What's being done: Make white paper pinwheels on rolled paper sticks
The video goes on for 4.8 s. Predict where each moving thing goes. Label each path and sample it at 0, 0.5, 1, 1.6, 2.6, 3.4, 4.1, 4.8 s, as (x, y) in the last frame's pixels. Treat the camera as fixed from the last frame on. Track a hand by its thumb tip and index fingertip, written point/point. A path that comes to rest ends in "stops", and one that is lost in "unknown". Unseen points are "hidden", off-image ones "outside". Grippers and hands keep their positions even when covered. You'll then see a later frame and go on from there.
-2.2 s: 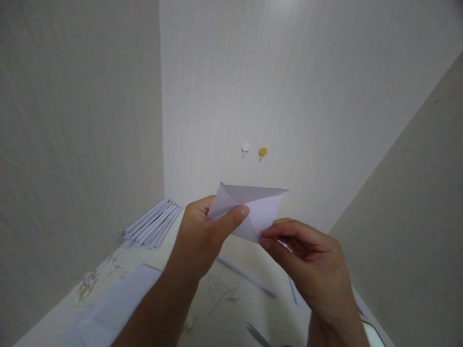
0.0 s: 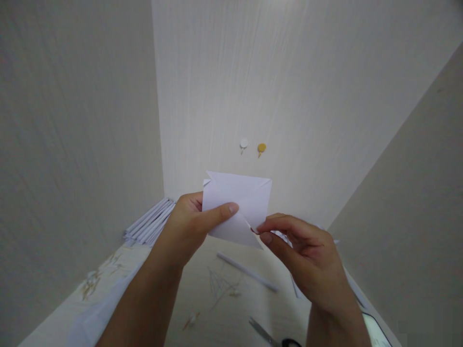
white paper square with diagonal cuts: (236, 207) (237, 207) (239, 206) (239, 205) (239, 206) (239, 204) (248, 230) (245, 214)
left hand: (241, 206)/(239, 206) (240, 205)/(237, 206) (240, 205)/(237, 208) (240, 204)/(236, 206) (241, 205)/(237, 208) (242, 203)/(238, 206) (254, 231)/(251, 230) (251, 214)/(250, 204)
right hand: (261, 235)/(256, 232) (256, 235)/(253, 236) (254, 235)/(252, 236) (255, 235)/(252, 235) (255, 235)/(251, 235) (256, 230)/(251, 232) (276, 221)/(290, 192) (271, 220)/(274, 219)

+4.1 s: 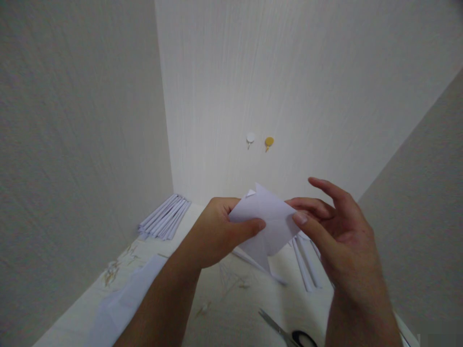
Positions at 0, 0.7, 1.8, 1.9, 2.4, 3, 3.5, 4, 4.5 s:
white paper square with diagonal cuts: (263, 224) (259, 207) (256, 203) (256, 203) (257, 203) (256, 203) (255, 204) (254, 204) outside
left hand: (269, 224)/(264, 224) (266, 207)/(263, 197) (258, 204)/(255, 198) (258, 204)/(254, 198) (260, 204)/(256, 203) (260, 203)/(254, 200) (260, 204)/(255, 205) (258, 205)/(253, 204) outside/(220, 330)
right hand: (292, 214)/(306, 184) (287, 213)/(290, 212) (280, 233)/(278, 231) (279, 233)/(279, 231) (275, 232)/(275, 231) (275, 230)/(273, 230) (274, 231)/(273, 231) (275, 232)/(273, 234) outside/(271, 305)

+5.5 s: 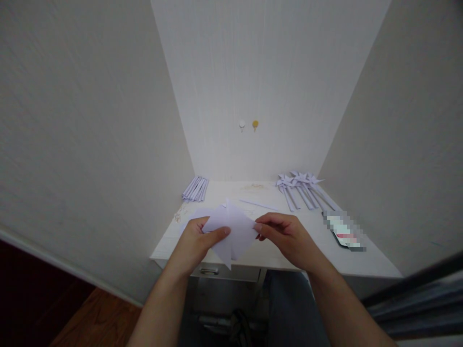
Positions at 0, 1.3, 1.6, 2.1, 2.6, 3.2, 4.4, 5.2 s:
white paper square with diagonal cuts: (230, 231) (214, 224) (212, 220) (204, 212) (200, 202) (201, 204) (200, 204) (235, 237)
black-handled scissors: hidden (280, 229) (279, 231) (285, 238) (267, 232) (258, 240) (256, 241) (272, 205)
left hand: (232, 229)/(232, 229) (219, 222)/(219, 216) (215, 220)/(213, 208) (204, 212)/(204, 199) (204, 201)/(206, 197) (202, 201)/(202, 190) (202, 202)/(202, 194) (238, 235)/(242, 231)
right hand: (253, 227)/(252, 233) (284, 235)/(281, 233) (287, 237)/(285, 235) (293, 244)/(293, 245) (257, 248)/(266, 245) (246, 258)/(261, 256) (250, 264)/(263, 260) (256, 221)/(267, 215)

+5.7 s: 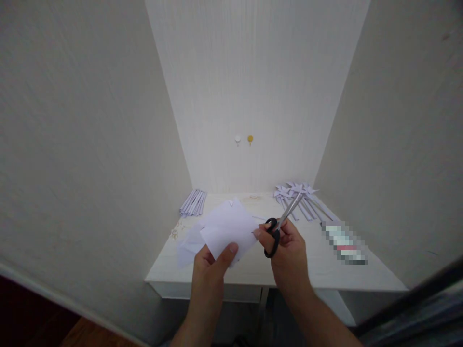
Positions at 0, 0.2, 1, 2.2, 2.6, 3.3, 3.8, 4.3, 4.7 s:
white paper square with diagonal cuts: (231, 231) (226, 236) (211, 226) (208, 226) (207, 227) (231, 252) (232, 247) (238, 219) (228, 221)
black-handled scissors: (281, 222) (274, 230) (260, 261) (261, 273) (261, 274) (284, 220) (277, 227) (281, 226) (272, 229)
left hand: (234, 240)/(234, 234) (230, 235)/(230, 228) (216, 220)/(212, 208) (213, 221)/(210, 206) (213, 221)/(209, 206) (233, 248)/(236, 247) (232, 238)/(227, 233) (242, 233)/(240, 232) (239, 228)/(237, 229)
right hand: (255, 228)/(267, 230) (249, 235)/(260, 237) (250, 289)/(257, 281) (261, 294)/(271, 291) (261, 295)/(276, 291) (257, 244)/(262, 232) (258, 243)/(267, 240) (257, 232)/(265, 233) (245, 239)/(256, 238)

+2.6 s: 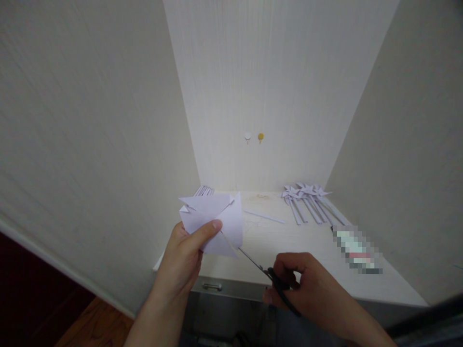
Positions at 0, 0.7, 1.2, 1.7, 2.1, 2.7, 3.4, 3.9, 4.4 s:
white paper square with diagonal cuts: (216, 223) (239, 249) (240, 244) (246, 217) (236, 218) (220, 212) stops
black-handled scissors: (268, 274) (295, 221) (287, 227) (291, 227) (281, 229) (264, 266) stops
left hand: (222, 218)/(217, 202) (240, 246)/(243, 244) (240, 236)/(235, 230) (250, 231)/(247, 230) (246, 226)/(244, 227) (230, 218)/(223, 208) stops
right hand: (267, 295)/(282, 292) (266, 244)/(271, 231) (266, 243)/(275, 240) (266, 231)/(273, 233) (253, 237)/(263, 237) (254, 284)/(259, 288) (252, 284)/(267, 290) (253, 285)/(270, 290) (254, 286)/(275, 290)

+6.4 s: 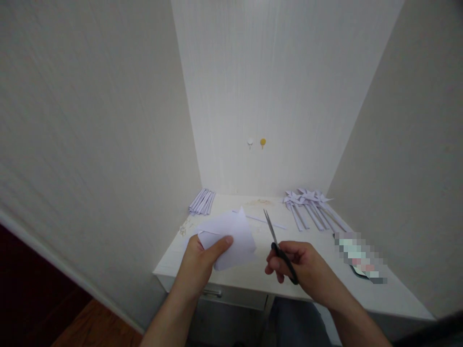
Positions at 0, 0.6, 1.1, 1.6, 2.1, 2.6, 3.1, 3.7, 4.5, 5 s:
white paper square with diagonal cuts: (229, 238) (242, 249) (240, 245) (215, 236) stops
black-handled scissors: (277, 247) (264, 288) (257, 281) (276, 273) (274, 282) stops
left hand: (235, 234)/(232, 226) (248, 247)/(249, 243) (242, 240)/(243, 235) (220, 230)/(215, 210) (220, 229)/(217, 211) stops
right hand: (263, 263)/(266, 267) (244, 301)/(246, 296) (242, 281)/(243, 280) (274, 303)/(281, 291) (274, 312)/(284, 304) (273, 311)/(283, 305) (272, 310)/(282, 304) (272, 310)/(284, 307) stops

